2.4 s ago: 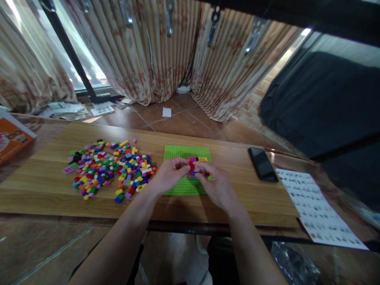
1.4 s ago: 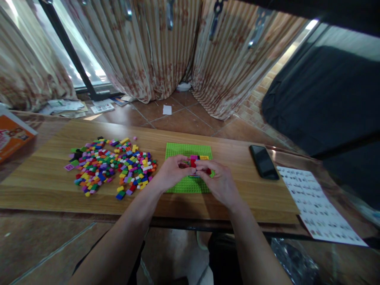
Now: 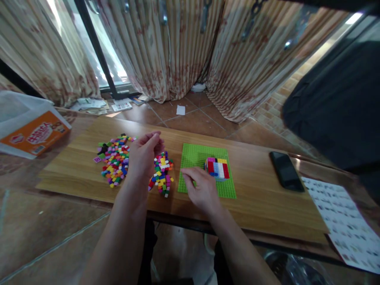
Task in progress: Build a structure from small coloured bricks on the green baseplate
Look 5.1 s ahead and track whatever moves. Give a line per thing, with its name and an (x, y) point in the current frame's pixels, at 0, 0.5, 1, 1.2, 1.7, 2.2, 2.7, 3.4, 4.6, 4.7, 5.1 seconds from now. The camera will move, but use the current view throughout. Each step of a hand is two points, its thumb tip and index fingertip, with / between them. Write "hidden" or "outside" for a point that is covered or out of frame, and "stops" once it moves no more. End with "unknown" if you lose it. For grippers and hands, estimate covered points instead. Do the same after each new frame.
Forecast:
long white brick: (165, 166) (165, 166) (164, 169) (166, 169) (165, 169) (165, 168) (179, 166) (204, 164) (214, 170) stops
left hand: (163, 134)/(161, 135) (139, 133)/(139, 134) (132, 135)/(131, 135) (135, 136)/(135, 136) (140, 136)/(140, 136) (143, 138)/(141, 137) (145, 139)/(144, 138) (204, 162)/(204, 162) (216, 169)/(215, 171) stops
right hand: (185, 176)/(177, 174) (171, 171)/(165, 170) (168, 170)/(168, 171) (167, 170)/(167, 170) (169, 169)/(168, 172) (168, 168)/(167, 170) (170, 165)/(169, 168) (205, 166)/(202, 165) (220, 170)/(214, 170) stops

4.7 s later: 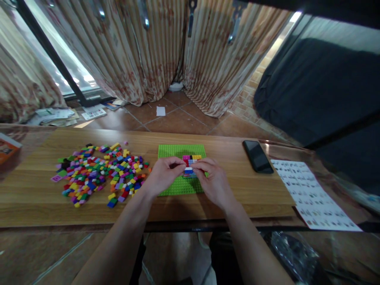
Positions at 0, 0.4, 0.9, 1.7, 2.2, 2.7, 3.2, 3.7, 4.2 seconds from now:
left hand: (188, 168)/(189, 169) (188, 167)/(187, 169) (188, 167)/(187, 169) (134, 143)/(135, 148) (128, 146)/(127, 151) (128, 146)/(130, 150) (131, 146)/(131, 150) (157, 156)/(159, 159) (185, 173)/(193, 157)
right hand: (194, 168)/(188, 169) (194, 168)/(188, 169) (194, 168)/(189, 169) (154, 193)/(149, 195) (143, 206)/(141, 201) (151, 189)/(146, 188) (150, 186)/(148, 187) (182, 173)/(174, 169) (199, 173)/(196, 165)

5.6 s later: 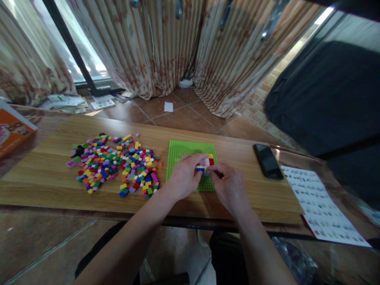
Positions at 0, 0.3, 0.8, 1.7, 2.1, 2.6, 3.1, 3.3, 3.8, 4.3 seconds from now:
green baseplate with brick structure: (192, 165) (192, 165) (193, 164) (209, 173) (210, 172) (208, 188) (205, 186) stops
left hand: (200, 170)/(209, 159) (198, 170)/(208, 158) (197, 170)/(204, 156) (191, 164)/(196, 152) (199, 186)/(200, 172) (188, 165)/(192, 160) (195, 164)/(197, 154) (189, 159)/(193, 152) (148, 157)/(153, 155) (152, 171)/(157, 170)
right hand: (210, 170)/(205, 174) (209, 169)/(204, 174) (220, 162)/(213, 157) (225, 156)/(219, 157) (217, 159)/(210, 161) (219, 158)/(213, 166) (224, 155)/(213, 163) (227, 154)/(216, 160) (222, 153)/(215, 156) (201, 179)/(206, 152)

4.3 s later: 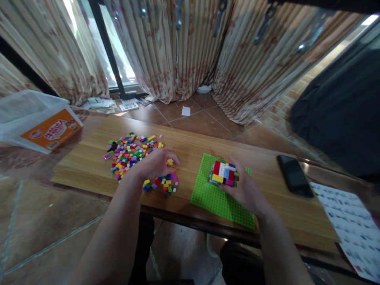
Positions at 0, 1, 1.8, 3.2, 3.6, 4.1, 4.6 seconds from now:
long magenta brick: (175, 177) (193, 159) (218, 160) (218, 159) (219, 161) stops
left hand: (173, 170)/(178, 169) (195, 161)/(195, 162) (217, 160)/(222, 161) (217, 157)/(217, 148) (217, 159)/(219, 149) (215, 157)/(216, 150) (176, 148)/(181, 146)
right hand: (219, 184)/(227, 157) (219, 182)/(224, 155) (220, 182)/(225, 155) (215, 176)/(218, 158) (214, 178)/(218, 160) (216, 179)/(224, 156) (227, 168)/(228, 158)

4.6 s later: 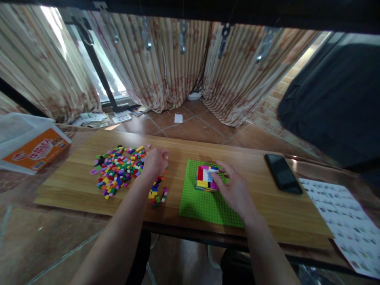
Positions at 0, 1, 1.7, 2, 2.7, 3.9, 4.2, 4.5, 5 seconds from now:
small white brick: (167, 158) (199, 166) (202, 167) stops
left hand: (164, 157)/(169, 155) (198, 166)/(200, 167) (201, 167)/(205, 170) (200, 167)/(204, 171) (166, 160)/(168, 160) (126, 153)/(130, 149) (137, 150)/(140, 151) (139, 151)/(139, 152) (177, 157)/(177, 158)
right hand: (213, 173)/(214, 163) (220, 169)/(218, 164) (217, 171)/(214, 167) (215, 171)/(212, 166) (216, 171)/(214, 168) (215, 169)/(214, 169) (215, 169)/(214, 169) (216, 168)/(213, 168) (220, 166)/(215, 166)

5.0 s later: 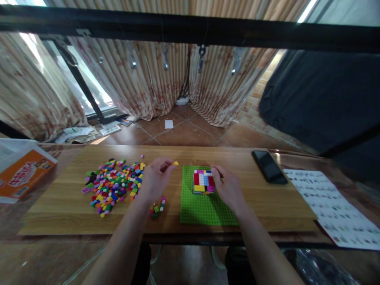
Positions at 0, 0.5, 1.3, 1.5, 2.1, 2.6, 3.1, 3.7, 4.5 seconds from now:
yellow brick: (176, 163) (201, 173) stops
small yellow brick: hidden hidden hidden hidden hidden hidden hidden (173, 173) (194, 172)
left hand: (171, 165)/(172, 166) (197, 173)/(200, 175) (198, 175)/(197, 166) (199, 173)/(198, 167) (198, 170)/(196, 167) (164, 170)/(164, 168) (151, 181)/(153, 179) (176, 179)/(175, 175) (196, 176)/(195, 168)
right hand: (213, 169)/(208, 169) (214, 169)/(209, 169) (204, 171)/(204, 167) (203, 171)/(203, 168) (208, 168)/(206, 167) (220, 164)/(213, 166) (217, 164)/(211, 168) stops

